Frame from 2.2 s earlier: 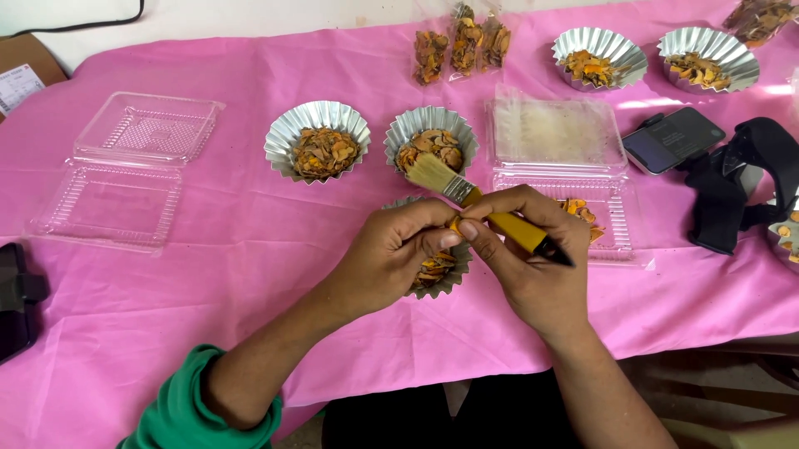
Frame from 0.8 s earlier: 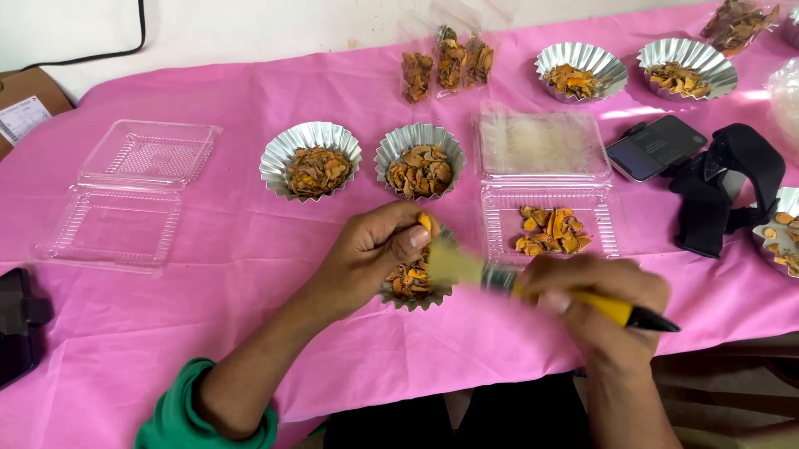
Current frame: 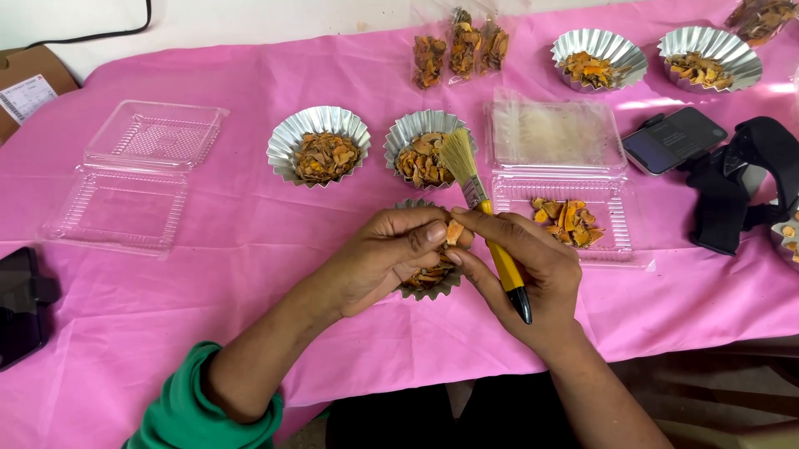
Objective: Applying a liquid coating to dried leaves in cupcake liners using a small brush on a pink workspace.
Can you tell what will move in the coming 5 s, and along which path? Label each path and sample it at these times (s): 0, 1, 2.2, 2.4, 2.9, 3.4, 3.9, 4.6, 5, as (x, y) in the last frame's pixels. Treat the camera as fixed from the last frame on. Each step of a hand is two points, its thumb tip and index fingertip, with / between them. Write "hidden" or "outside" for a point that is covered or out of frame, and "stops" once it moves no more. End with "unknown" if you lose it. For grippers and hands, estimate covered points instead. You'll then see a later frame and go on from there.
yellow-handled paintbrush: (488, 227) (498, 225) (499, 226) (502, 224) (523, 229) (549, 305) (497, 242) (570, 253) (523, 308)
left hand: (440, 229)/(472, 237) (450, 242)/(471, 258) (460, 231)/(457, 251) (445, 229)/(456, 247) (440, 230)/(468, 236) (444, 232)/(467, 227) (459, 251)/(460, 268) (447, 233)/(450, 252) (439, 220)/(452, 226)
right hand: (447, 254)/(460, 213) (461, 245)/(461, 212) (456, 246)/(463, 220) (454, 251)/(461, 225) (508, 240)/(503, 205) (521, 297)/(512, 275) (452, 276)/(464, 229) (568, 256)/(592, 221) (512, 311)/(497, 291)

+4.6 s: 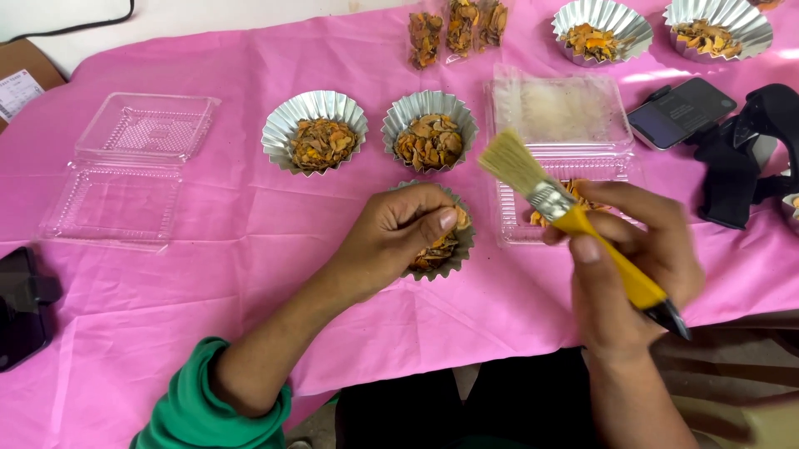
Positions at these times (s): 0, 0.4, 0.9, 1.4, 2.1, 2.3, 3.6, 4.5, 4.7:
yellow-handled paintbrush: (582, 232) (534, 290) (534, 203) (634, 184) (516, 201) (506, 208) (533, 287) (493, 206) (499, 201)
small dried orange slice: (461, 218) (458, 201) (497, 220) (584, 191) hidden hidden hidden hidden hidden
narrow dried orange slice: hidden hidden hidden hidden (477, 231) (459, 238) (438, 202) (450, 225) (456, 218)
left hand: (454, 215)/(457, 235) (445, 203)/(458, 208) (471, 230)/(472, 243) (435, 246)/(415, 262) (472, 245)/(465, 255) (458, 226)/(452, 253) (431, 195)/(452, 192) (455, 212)/(469, 212) (443, 204)/(459, 226)
right hand: (581, 236)/(605, 199) (522, 293)/(507, 274) (497, 220)/(496, 218) (606, 189)/(594, 184) (480, 214)/(480, 204) (469, 219)/(467, 215) (524, 285)/(517, 270) (439, 238)/(456, 196) (443, 243)/(464, 195)

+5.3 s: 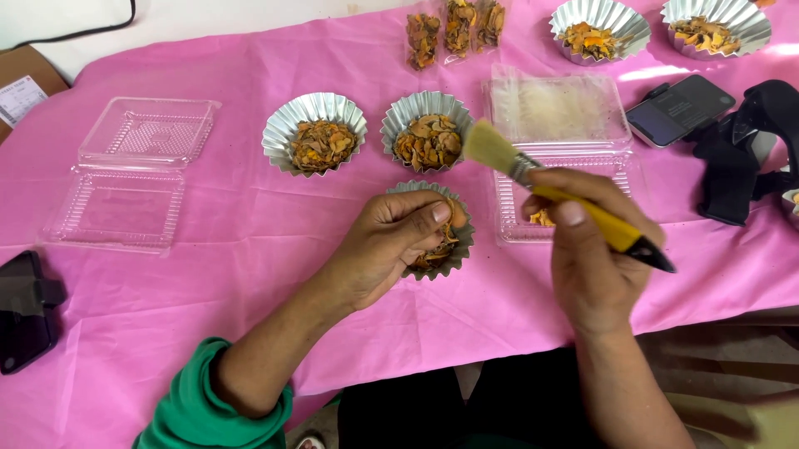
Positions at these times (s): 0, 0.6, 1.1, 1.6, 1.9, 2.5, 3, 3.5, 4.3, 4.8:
yellow-handled paintbrush: (566, 200) (490, 208) (478, 215) (553, 258) (549, 260) (498, 197) (541, 251) (560, 198) (603, 210) (460, 199)
narrow dried orange slice: (456, 215) (469, 217) (450, 202) (455, 212) (443, 199) (457, 205) (450, 187) (461, 202) hidden hidden
left hand: (446, 210)/(463, 224) (455, 222)/(479, 238) (452, 216)/(460, 243) (450, 211)/(470, 219) (452, 214)/(470, 224) (441, 208)/(462, 194) (429, 201)/(435, 215) (444, 213)/(446, 229) (422, 253)/(399, 260) (393, 232)/(410, 234)
right hand: (568, 208)/(547, 179) (447, 247)/(456, 202) (448, 247)/(450, 194) (549, 267)/(550, 240) (537, 278)/(532, 253) (469, 204)/(470, 212) (546, 257)/(518, 249) (546, 194)/(536, 187) (580, 191)/(588, 220) (458, 246)/(436, 245)

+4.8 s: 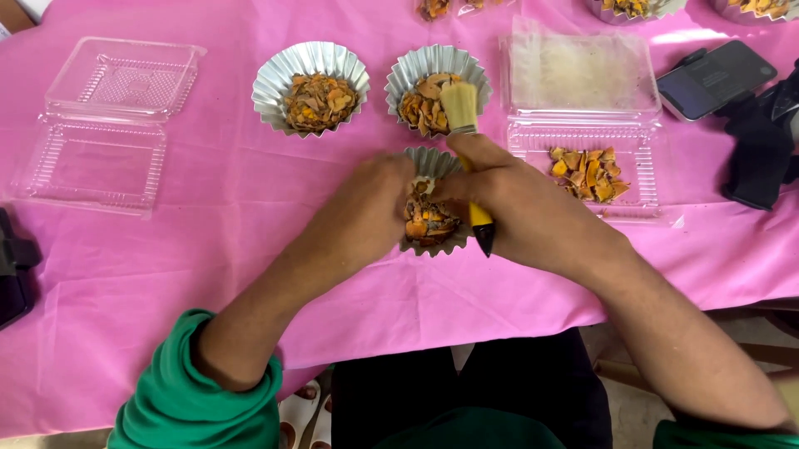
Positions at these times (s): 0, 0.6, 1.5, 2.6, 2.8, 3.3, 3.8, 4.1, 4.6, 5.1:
yellow-handled paintbrush: (471, 170) (436, 178) (501, 137) (590, 217) (567, 231) (562, 235) (539, 174) (520, 174) (578, 187) (549, 254)
oval dried orange slice: hidden hidden (448, 192) (441, 171) (443, 174) (443, 177) (448, 177) (462, 184) (454, 172) (452, 163)
left hand: (393, 202)/(412, 206) (405, 202)/(394, 186) (430, 183)/(434, 205) (432, 168)/(410, 194) (433, 175)/(414, 198) (425, 183)/(427, 200) (433, 178)/(433, 195) (445, 174)/(454, 203) (433, 190)/(416, 204) (434, 181)/(412, 198)
right hand: (465, 222)/(442, 219) (421, 234)/(404, 228) (459, 188)/(462, 174) (594, 187)/(546, 180) (553, 200)/(517, 207) (547, 204)/(507, 224) (489, 183)/(476, 157) (476, 187)/(468, 183) (558, 171)/(544, 138) (523, 231)/(499, 230)

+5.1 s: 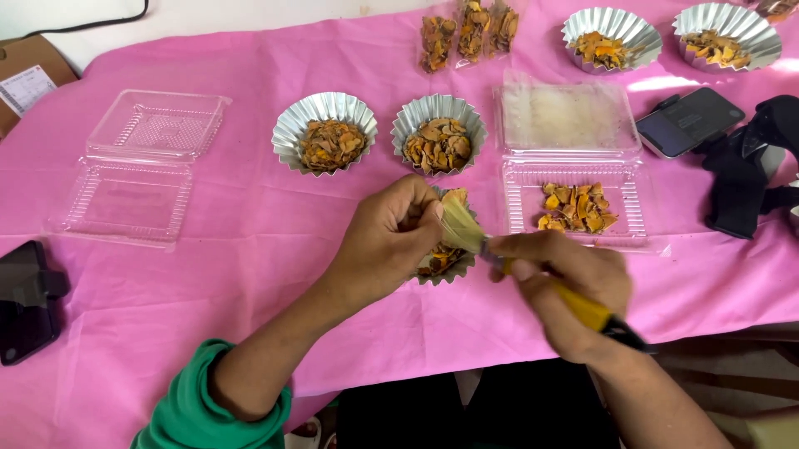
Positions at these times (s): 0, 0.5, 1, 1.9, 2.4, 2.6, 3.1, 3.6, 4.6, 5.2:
yellow-handled paintbrush: (543, 279) (541, 287) (551, 206) (535, 224) (604, 194) (529, 213) (514, 209) (593, 248) (518, 235) (560, 307)
oval dried orange slice: (454, 200) (450, 199) (471, 210) (502, 225) hidden hidden hidden hidden hidden hidden
long dried orange slice: hidden hidden hidden hidden hidden (448, 241) (465, 235) (469, 223) (474, 237) (461, 211)
left hand: (438, 216)/(419, 231) (433, 220)/(419, 230) (453, 219)/(446, 235) (477, 240)/(472, 254) (418, 256)/(407, 267) (423, 246)/(407, 264) (461, 236)/(456, 260) (455, 228)/(446, 248) (464, 238)/(458, 263) (447, 223)/(426, 246)
right hand: (518, 259)/(498, 258) (507, 267)/(494, 268) (508, 204)/(511, 215) (491, 231)/(490, 230) (583, 191)/(557, 182) (507, 215)/(481, 212) (466, 240)/(469, 222) (570, 234)/(575, 222) (479, 242)/(472, 231) (549, 287)/(537, 272)

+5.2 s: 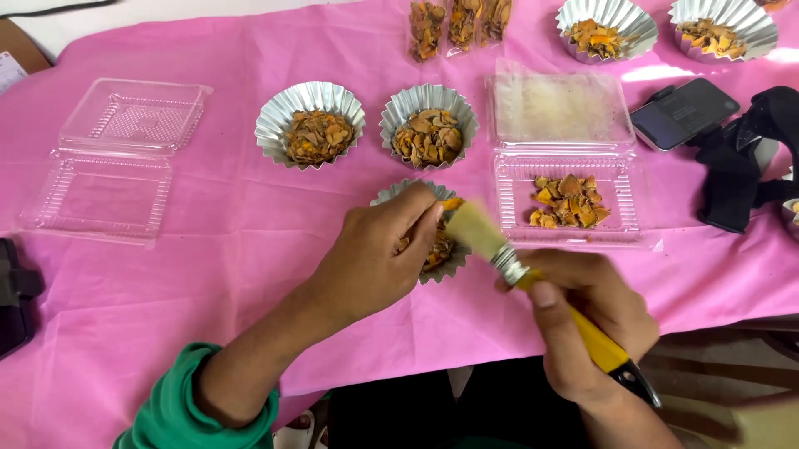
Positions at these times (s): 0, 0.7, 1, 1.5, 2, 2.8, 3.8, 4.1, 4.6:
yellow-handled paintbrush: (552, 303) (522, 231) (548, 219) (599, 220) (544, 231) (492, 215) (510, 225) (543, 265) (563, 228)
long dried orange slice: (452, 203) (463, 212) (495, 208) (537, 196) (535, 194) (532, 190) (532, 190) (532, 190) hidden
pale dried orange slice: hidden hidden hidden hidden hidden (451, 211) (447, 213) (442, 224) (445, 230)
left hand: (437, 217)/(415, 240) (443, 217)/(420, 244) (455, 219)/(438, 247) (420, 260)/(432, 256) (424, 250)/(434, 256) (451, 202)/(451, 217) (443, 216)/(440, 226) (441, 222)/(457, 226) (444, 232)/(471, 212)
right hand: (541, 282)/(529, 267) (494, 235)/(494, 196) (514, 221)/(508, 212) (571, 206)/(553, 190) (514, 223)/(495, 211) (438, 236)/(456, 187) (489, 222)/(502, 177) (514, 265)/(511, 238) (535, 229)/(536, 200)

